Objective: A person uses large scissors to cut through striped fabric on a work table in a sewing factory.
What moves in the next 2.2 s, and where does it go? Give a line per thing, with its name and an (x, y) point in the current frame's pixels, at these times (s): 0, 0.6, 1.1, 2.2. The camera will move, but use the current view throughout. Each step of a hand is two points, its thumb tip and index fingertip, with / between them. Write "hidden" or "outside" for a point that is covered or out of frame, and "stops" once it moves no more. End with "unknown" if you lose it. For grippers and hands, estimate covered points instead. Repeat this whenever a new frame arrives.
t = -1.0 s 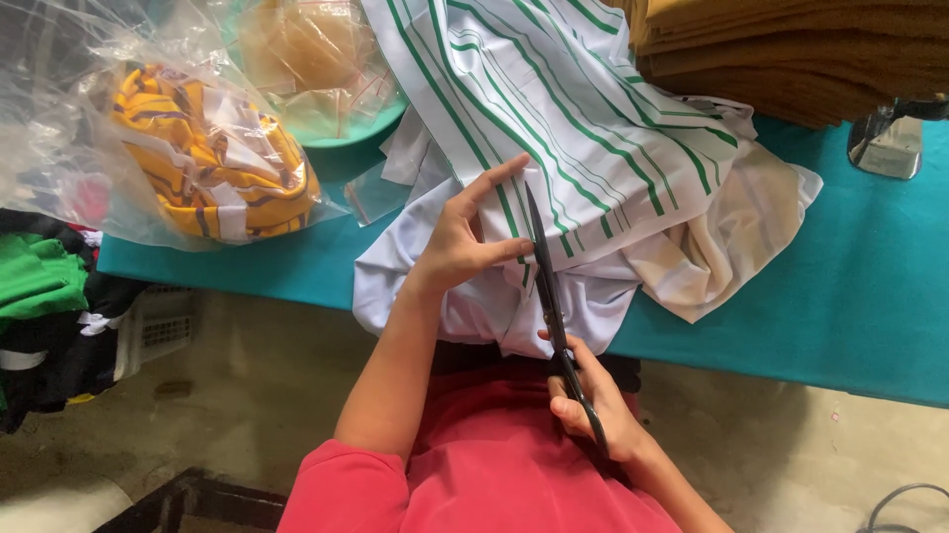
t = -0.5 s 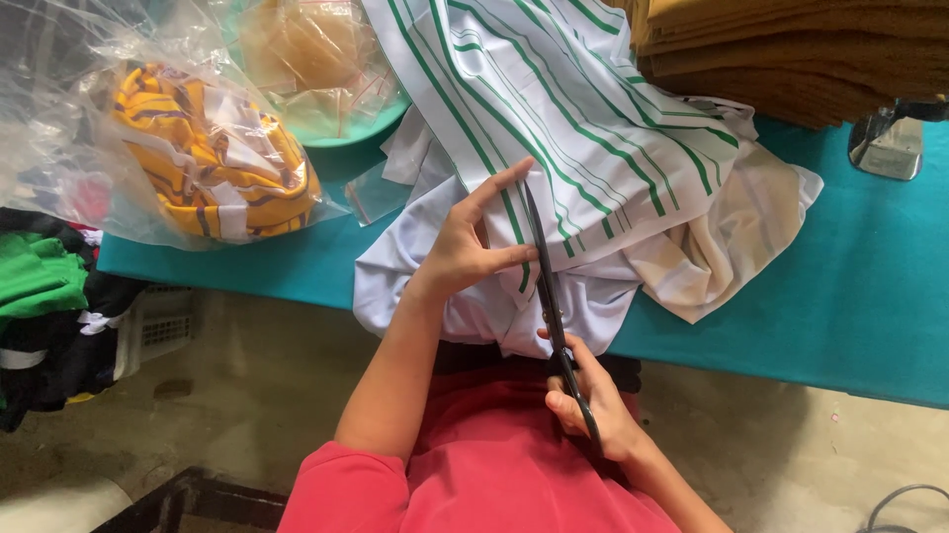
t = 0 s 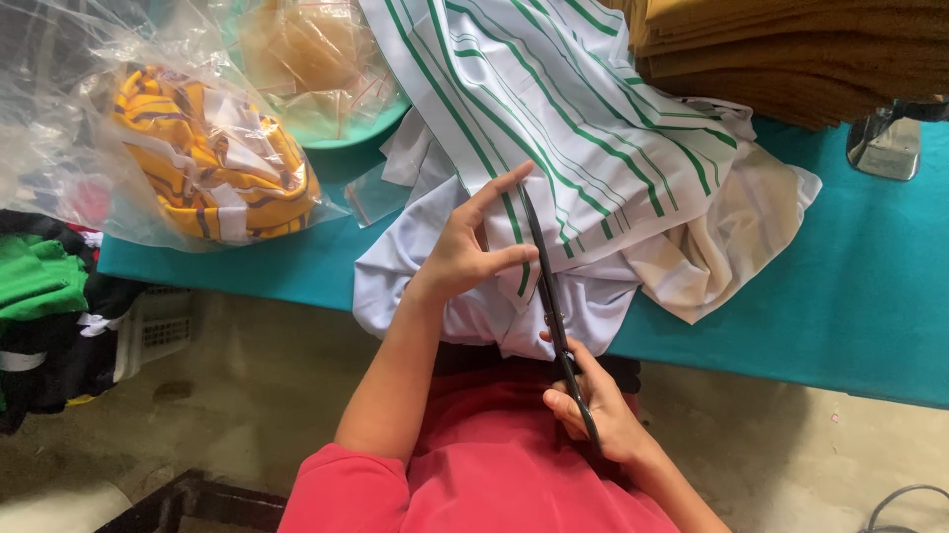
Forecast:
left hand: (536, 251)/(528, 171) (527, 234)/(525, 176) (532, 252)/(523, 166) (531, 241)/(521, 162)

